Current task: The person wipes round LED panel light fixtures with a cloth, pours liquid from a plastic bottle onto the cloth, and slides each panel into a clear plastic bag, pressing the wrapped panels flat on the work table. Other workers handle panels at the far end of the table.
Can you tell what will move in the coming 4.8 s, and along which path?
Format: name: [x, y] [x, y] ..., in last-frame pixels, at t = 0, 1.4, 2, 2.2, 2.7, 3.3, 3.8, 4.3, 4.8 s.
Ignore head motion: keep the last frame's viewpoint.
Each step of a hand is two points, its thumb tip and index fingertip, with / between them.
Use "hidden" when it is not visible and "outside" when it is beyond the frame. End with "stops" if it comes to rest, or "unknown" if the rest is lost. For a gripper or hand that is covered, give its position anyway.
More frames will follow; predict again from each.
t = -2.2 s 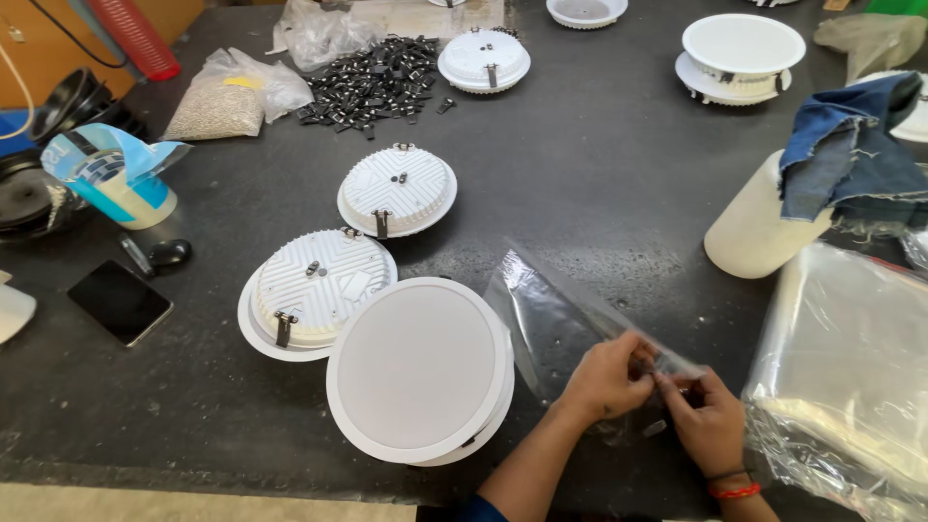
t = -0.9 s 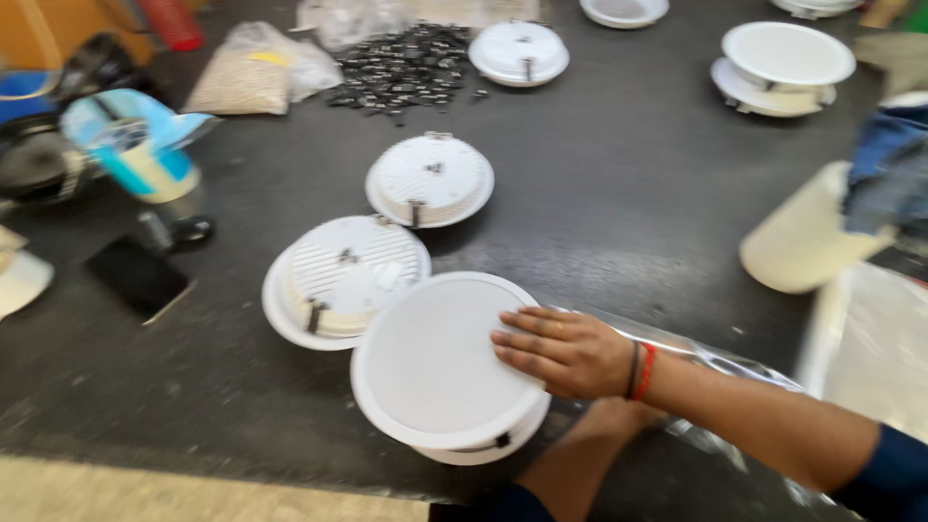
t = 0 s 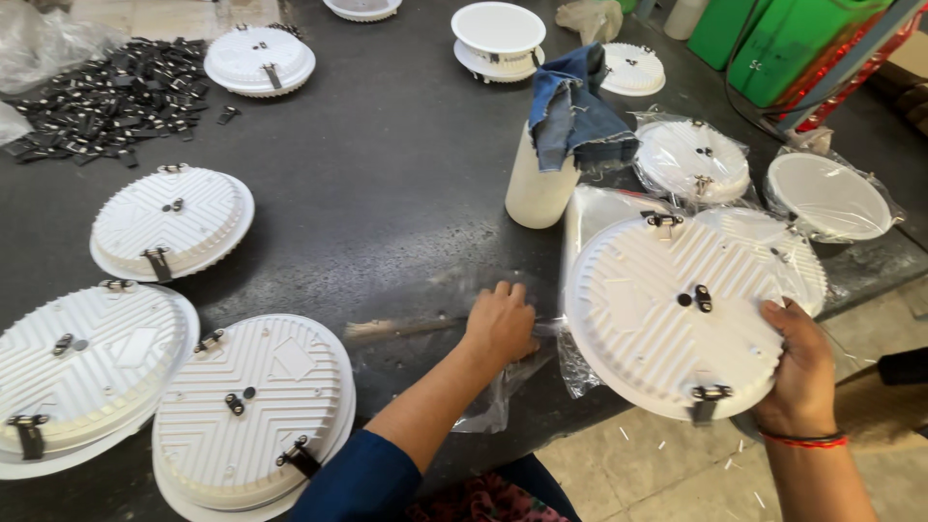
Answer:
round white LED panel: [677, 312] [586, 299] [553, 323] [531, 315] [472, 277] [441, 247] [441, 247] [441, 247] [470, 319]
clear plastic bag: [442, 370] [438, 434] [499, 320] [477, 327] [454, 304] [434, 277] [441, 309] [441, 309] [471, 347]
left hand: [531, 342]/[524, 315] [446, 327]/[442, 318] [557, 361]/[552, 349] [506, 385]/[507, 348] [520, 372]/[527, 356] [410, 386]/[416, 354] [424, 424]/[397, 373] [405, 479]/[391, 439] [503, 385]/[516, 356]
right hand: [773, 310]/[751, 293] [595, 338]/[613, 304] [507, 334]/[528, 299] [523, 376]/[546, 324] [442, 353]/[450, 298] [470, 338]/[478, 289] [530, 344]/[545, 301] [610, 390]/[599, 373] [520, 405]/[525, 393]

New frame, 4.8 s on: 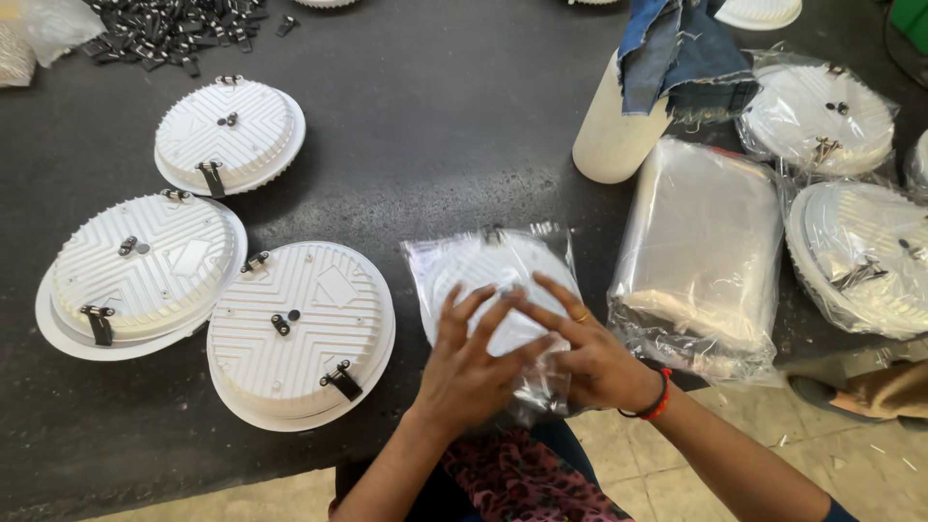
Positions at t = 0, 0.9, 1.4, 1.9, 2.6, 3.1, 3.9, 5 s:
round white LED panel: [497, 294] [520, 267] [537, 238] [664, 240] outside outside stops
clear plastic bag: [497, 312] [529, 297] [536, 255] [638, 249] outside outside stops
left hand: [526, 356]/[545, 330] [522, 312]/[539, 271] [534, 266]/[534, 225] [512, 339]/[503, 320] [544, 367]/[536, 355] [554, 369]/[551, 354] [552, 381]/[549, 363] [613, 388]/[613, 372]
right hand: [541, 377]/[548, 367] [604, 327]/[587, 316] [549, 266]/[533, 247] [630, 292]/[630, 241] [908, 193]/outside [878, 301]/[864, 311] [664, 364]/[678, 333] [665, 311]/[663, 276]

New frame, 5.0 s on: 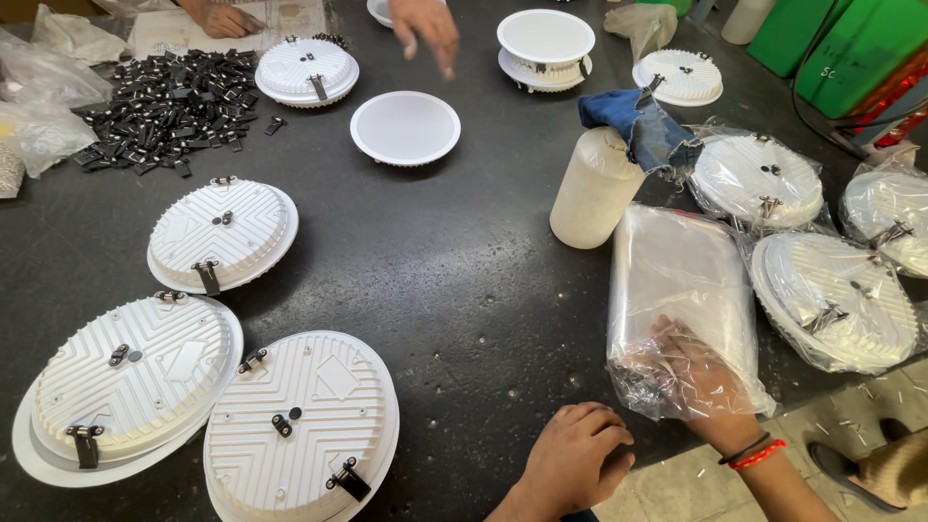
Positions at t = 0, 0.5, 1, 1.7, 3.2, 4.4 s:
round white LED panel: [405, 126] [405, 126] [405, 126] [405, 126] [476, 314] [472, 347]
blue denim cloth: [641, 125] [641, 125] [641, 125] [614, 122] [608, 135] [610, 131]
left hand: [627, 463]/[624, 445] [628, 464]/[625, 445] [626, 462]/[625, 445] [551, 269]/[539, 257] [455, 383]/[425, 334] [460, 393]/[437, 382]
right hand: [663, 372]/[655, 337] [658, 374]/[658, 343] [669, 448]/[640, 403] [638, 106]/[637, 103] [596, 139]/[629, 121] [600, 134]/[633, 118]

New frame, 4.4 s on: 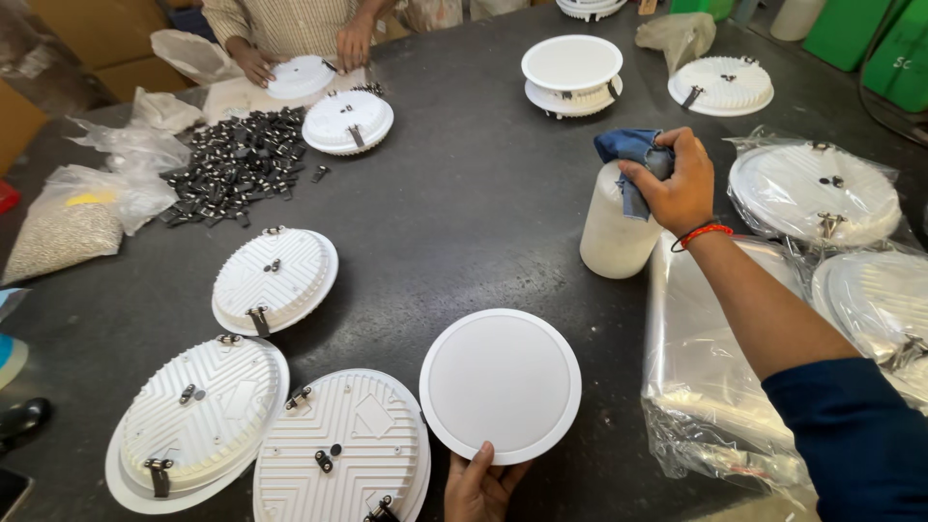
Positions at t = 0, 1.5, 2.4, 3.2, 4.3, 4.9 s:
blue denim cloth: [635, 160] [662, 166] [662, 166] [646, 141] [608, 482] [701, 392]
left hand: [487, 435]/[467, 421] [435, 476]/[432, 449] [432, 502]/[426, 471] outside [544, 426]/[545, 406] [655, 245]/[575, 188]
right hand: [624, 163]/[660, 144] [565, 371]/[587, 323] [579, 364]/[596, 330] [654, 138]/[663, 135] [624, 423]/[600, 402] [754, 356]/[743, 341]

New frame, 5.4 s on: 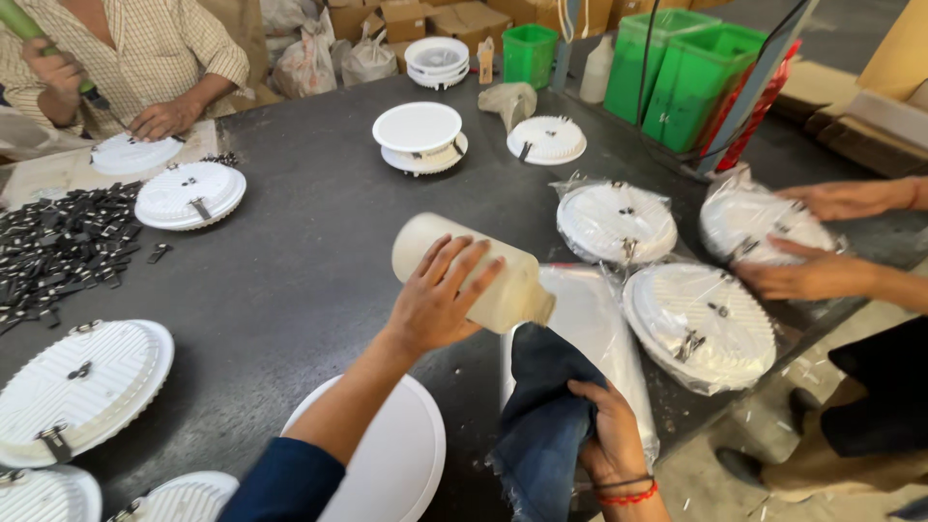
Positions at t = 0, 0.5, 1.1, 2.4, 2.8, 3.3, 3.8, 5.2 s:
round white LED panel: [370, 452] [370, 452] [370, 452] [398, 490] [407, 490] [414, 488] [404, 486] [408, 482]
blue denim cloth: [544, 421] [517, 447] [526, 415] [448, 502] [481, 467] [454, 414] [487, 420] outside
translucent white plastic bottle: [471, 273] [470, 275] [463, 290] [397, 306] stops
left hand: [485, 311]/[498, 260] [494, 315]/[538, 311] [480, 329]/[474, 251] [283, 495]/[335, 444] [304, 487]/[352, 440] [323, 486]/[356, 446] [316, 488]/[339, 444] [266, 511]/[342, 455]
right hand: [573, 381]/[565, 364] [547, 396]/[540, 372] [560, 387]/[561, 348] outside outside/[411, 474] [380, 473]/[384, 406] [416, 461]/[430, 395] outside/[324, 511]

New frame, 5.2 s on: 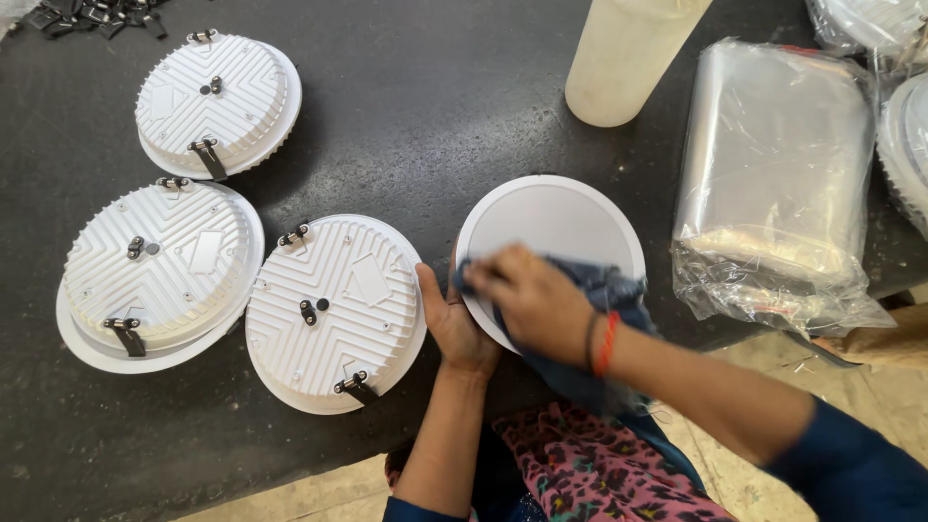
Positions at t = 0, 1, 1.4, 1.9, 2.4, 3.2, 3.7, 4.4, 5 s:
round white LED panel: [550, 267] [540, 273] [533, 278] [531, 280] [524, 269] [524, 274] [526, 279] [524, 271] [523, 273]
blue denim cloth: [573, 326] [665, 359] [656, 366] [659, 360] [648, 364] [637, 366] [625, 367] [661, 313] [580, 286]
left hand: [411, 264]/[479, 230] [496, 287]/[478, 245] [489, 294]/[469, 257] [487, 294]/[467, 259] [482, 292]/[452, 253] [483, 294]/[454, 257] [481, 296]/[461, 264] [449, 289]/[459, 249] [406, 299]/[454, 255]
right hand: [497, 298]/[469, 275] [643, 270]/[627, 242] [649, 311]/[626, 274] [641, 274]/[619, 236] [632, 276]/[614, 247] [623, 280]/[613, 261] [626, 298]/[619, 285] [691, 231]/[682, 221] [499, 242]/[508, 176]

